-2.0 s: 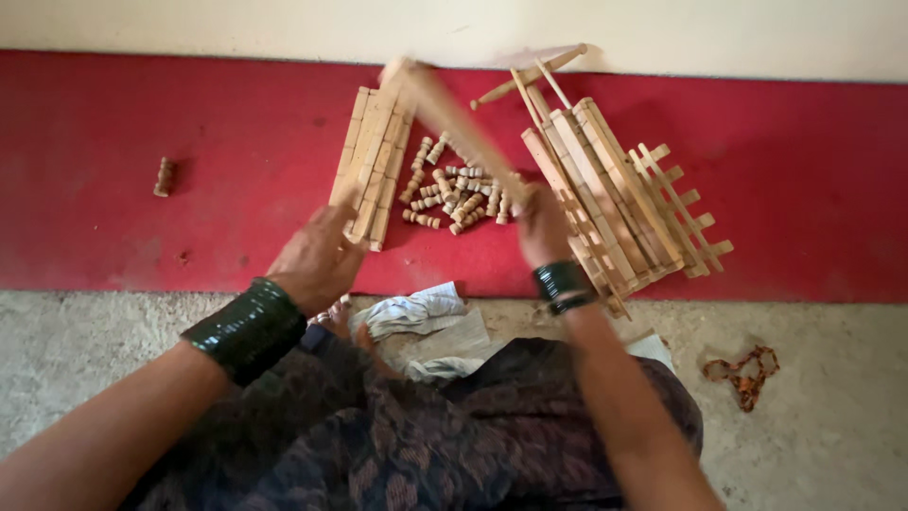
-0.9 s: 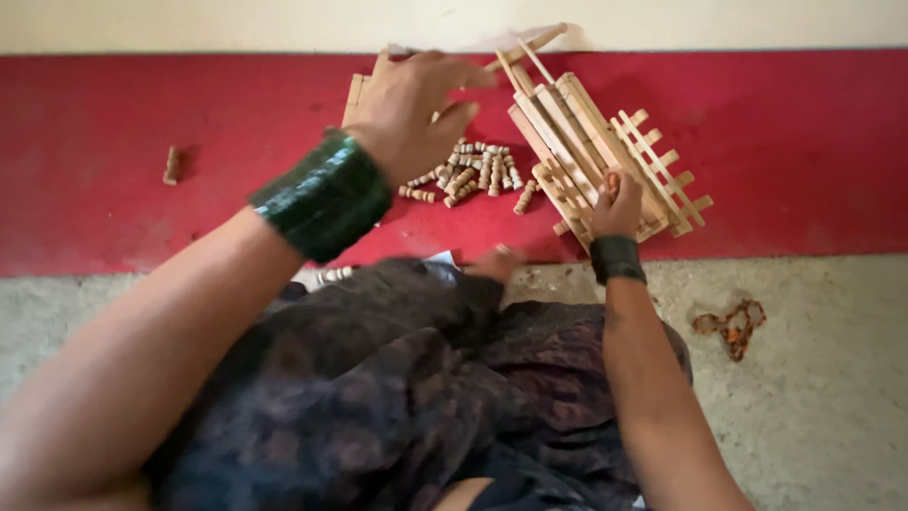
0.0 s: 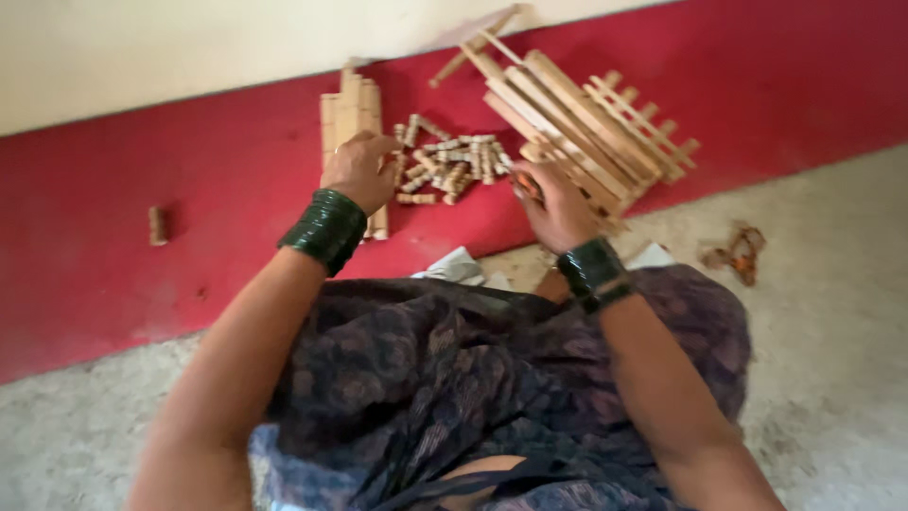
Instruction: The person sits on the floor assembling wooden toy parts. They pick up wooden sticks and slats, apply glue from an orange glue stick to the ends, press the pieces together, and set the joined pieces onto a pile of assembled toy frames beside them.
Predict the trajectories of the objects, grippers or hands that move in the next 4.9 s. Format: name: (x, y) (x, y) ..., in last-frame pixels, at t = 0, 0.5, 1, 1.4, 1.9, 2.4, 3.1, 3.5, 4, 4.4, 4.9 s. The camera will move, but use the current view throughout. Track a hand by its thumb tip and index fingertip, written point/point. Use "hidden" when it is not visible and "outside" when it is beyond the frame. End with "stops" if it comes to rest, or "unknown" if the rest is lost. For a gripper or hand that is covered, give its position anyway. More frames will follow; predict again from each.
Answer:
grooved wooden slat: (348, 131) (348, 131) (352, 145) (348, 143) (349, 146) (340, 140) (404, 99) (526, 152) (415, 145) (396, 185) (398, 178)
orange patterned rag: (525, 182) (534, 215) (534, 235) (526, 240) (524, 245) (525, 245) (520, 219) (558, 102) hidden hidden hidden
left hand: (394, 165)/(397, 147) (376, 219)/(363, 209) (360, 220)/(338, 190) (367, 229)/(342, 213) (372, 234)/(352, 199) (348, 238)/(327, 208) (403, 233)/(400, 209) (447, 268)/(453, 241) (398, 192)/(392, 154) (348, 179)/(381, 177) (356, 183)/(355, 179)
right hand: (516, 191)/(516, 166) (531, 224)/(521, 201) (535, 245)/(524, 221) (526, 250)/(515, 228) (529, 258)/(514, 233) (528, 258)/(514, 233) (513, 228)/(508, 210) (576, 96)/(572, 94) (415, 180)/(425, 170) (442, 226)/(448, 213) (391, 207)/(396, 193)

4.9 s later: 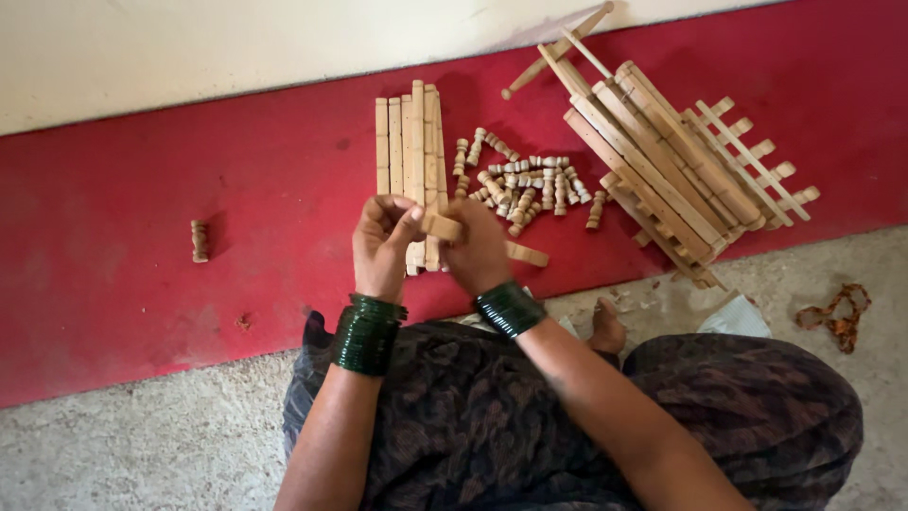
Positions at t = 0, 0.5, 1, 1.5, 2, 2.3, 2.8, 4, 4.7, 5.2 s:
orange patterned rag: hidden hidden hidden hidden (423, 225) hidden hidden (441, 233) (501, 238) (518, 277)
left hand: (415, 209)/(413, 203) (418, 208)/(416, 198) (407, 210)/(404, 196) (410, 211)/(409, 201) (414, 226)/(415, 211) (417, 225)/(422, 213) (418, 219)/(417, 205) (432, 206)/(426, 222) (448, 215)/(444, 208) (438, 217)/(439, 196)
right hand: (447, 231)/(454, 217) (525, 272)/(524, 228) (453, 238)/(434, 186) (511, 261)/(515, 239) (422, 237)/(422, 197) (489, 256)/(490, 228) (483, 250)/(493, 232) (421, 272)/(458, 216) (509, 245)/(513, 206) (514, 260)/(507, 251)

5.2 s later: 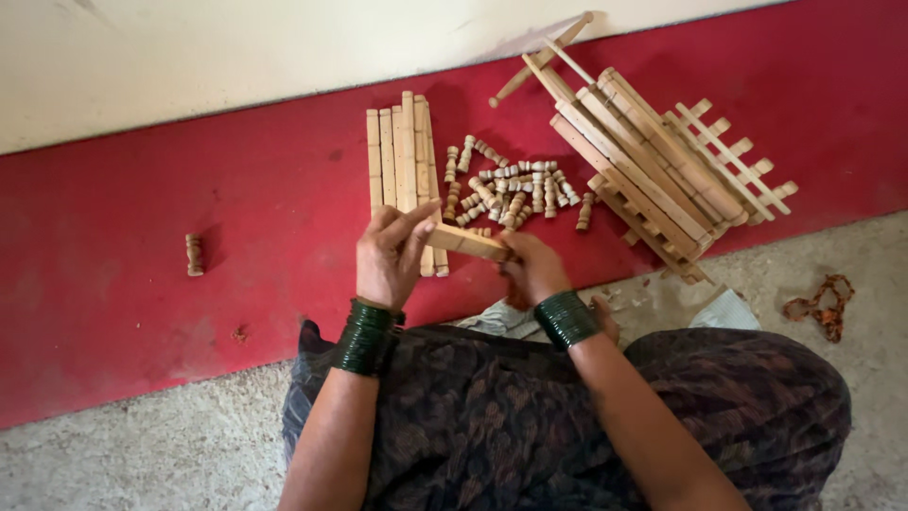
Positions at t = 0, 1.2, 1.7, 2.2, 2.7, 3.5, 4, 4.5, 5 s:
grooved wooden slat: (480, 247) (487, 255) (473, 238) (465, 243) (466, 240) (473, 247) (463, 231) (495, 254) (501, 256)
orange patterned rag: (512, 281) (534, 299) (487, 277) (509, 285) (520, 288) (535, 308) (515, 319) (573, 209) (493, 212)
left hand: (432, 222)/(432, 201) (432, 231)/(423, 220) (426, 235)/(420, 215) (409, 226)/(401, 218) (403, 222)/(406, 207) (412, 226)/(416, 219) (413, 223)/(414, 215) (448, 236)/(452, 226) (462, 236)/(459, 221)
right hand: (508, 264)/(500, 255) (534, 273)/(526, 257) (485, 250)/(477, 229) (505, 261)/(496, 246) (519, 272)/(512, 256) (547, 281)/(545, 264) (527, 319)/(518, 296) (585, 211)/(586, 183) (517, 194)/(516, 177)

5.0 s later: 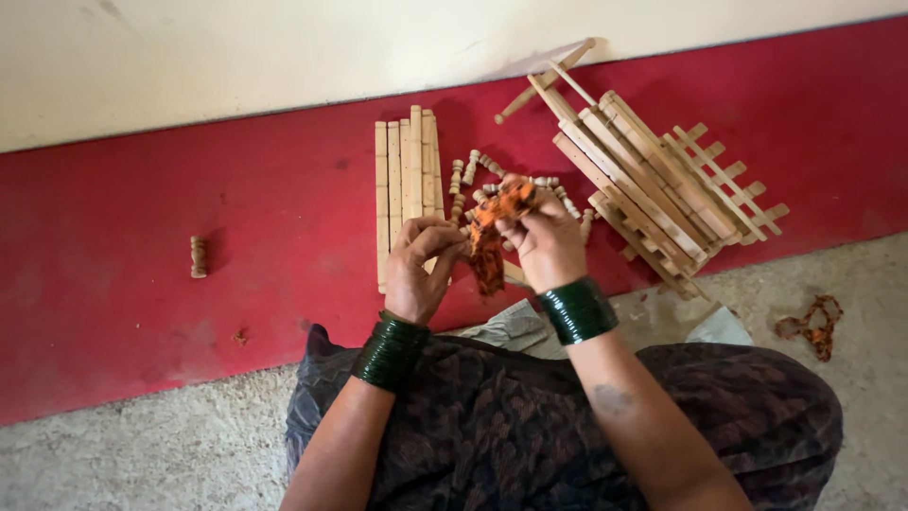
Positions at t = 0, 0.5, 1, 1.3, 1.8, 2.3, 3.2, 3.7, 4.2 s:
grooved wooden slat: (504, 267) (496, 265) (507, 268) (482, 257) (515, 266) (486, 256) (476, 258) (470, 231) (630, 149)
orange patterned rag: (497, 224) (463, 231) (455, 226) (530, 287) (443, 229) (531, 268) (521, 281) (605, 245) (691, 207)
left hand: (466, 246)/(464, 231) (455, 242)/(454, 222) (456, 253)/(446, 203) (429, 231)/(427, 198) (450, 242)/(432, 223) (434, 229)/(418, 231) (414, 236)/(421, 219) (412, 223)/(393, 194) (442, 254)/(435, 231)
right hand: (520, 207)/(520, 190) (503, 215)/(491, 197) (473, 259)/(470, 222) (528, 286)/(521, 262) (451, 278)/(463, 226) (524, 292)/(537, 251) (515, 282)/(519, 264) (526, 273)/(524, 270) (685, 223)/(693, 203)

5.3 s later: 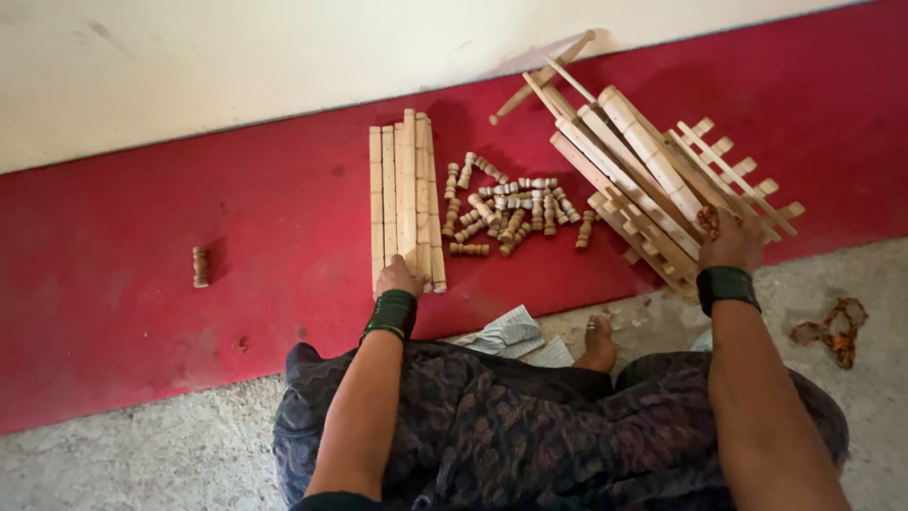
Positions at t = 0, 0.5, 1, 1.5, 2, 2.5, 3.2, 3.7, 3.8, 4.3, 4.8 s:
grooved wooden slat: (410, 192) (409, 195) (407, 196) (416, 184) (532, 273) (451, 320) (439, 278) (448, 273) (457, 270) (454, 291) (447, 267)
orange patterned rag: (708, 221) (702, 206) (699, 210) (689, 225) (492, 259) (466, 260) (488, 254) (500, 251) (517, 262) (511, 257) (506, 253)
left hand: (428, 276)/(401, 266) (436, 279)/(402, 261) (429, 278)/(389, 258) (428, 232)/(416, 234) (501, 281)/(500, 264) (481, 280)/(466, 263) (403, 225)/(416, 230) (400, 229)/(409, 235) (403, 225)/(413, 232) (413, 237)/(419, 229) (410, 229)/(418, 225)
right hand: (716, 224)/(719, 198) (711, 218)/(708, 184) (709, 218)/(706, 190) (690, 219)/(685, 201) (503, 289)/(510, 262) (465, 288)/(480, 248) (460, 283)/(467, 239) (489, 280)/(495, 235) (504, 286)/(513, 239) (424, 266)/(429, 230) (493, 269)/(501, 250)

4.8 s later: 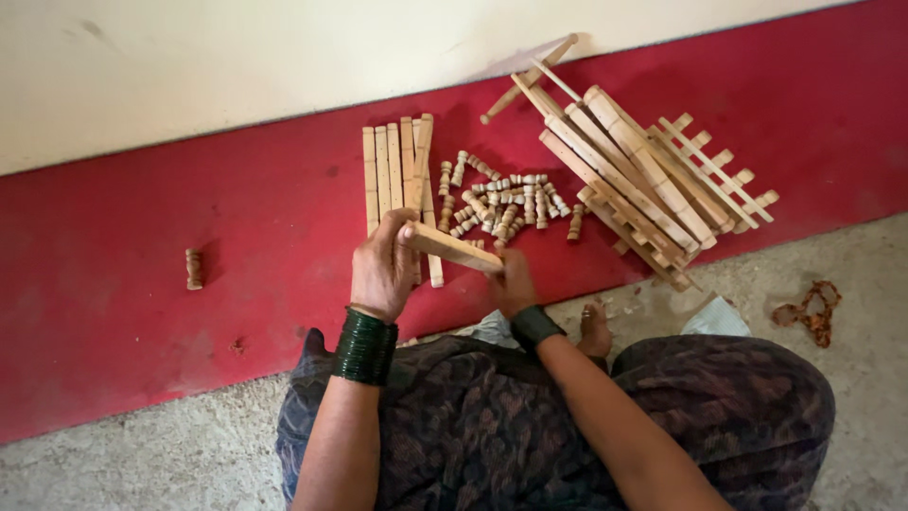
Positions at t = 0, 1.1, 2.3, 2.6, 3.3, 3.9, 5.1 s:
grooved wooden slat: (454, 248) (449, 264) (456, 270) (471, 275) (461, 271) (441, 267) (450, 244)
orange patterned rag: (498, 250) (504, 277) hidden hidden hidden hidden (501, 259)
left hand: (408, 223)/(415, 220) (386, 233)/(401, 215) (411, 250)/(430, 204) (402, 222)/(412, 196) (376, 210)/(406, 216) (370, 242)/(372, 213) (393, 217)/(397, 202)
right hand: (486, 267)/(493, 248) (497, 281)/(499, 260) (484, 285)/(491, 261) (409, 284)/(410, 240) (477, 288)/(478, 262) (492, 290)/(487, 258) (498, 280)/(507, 239)

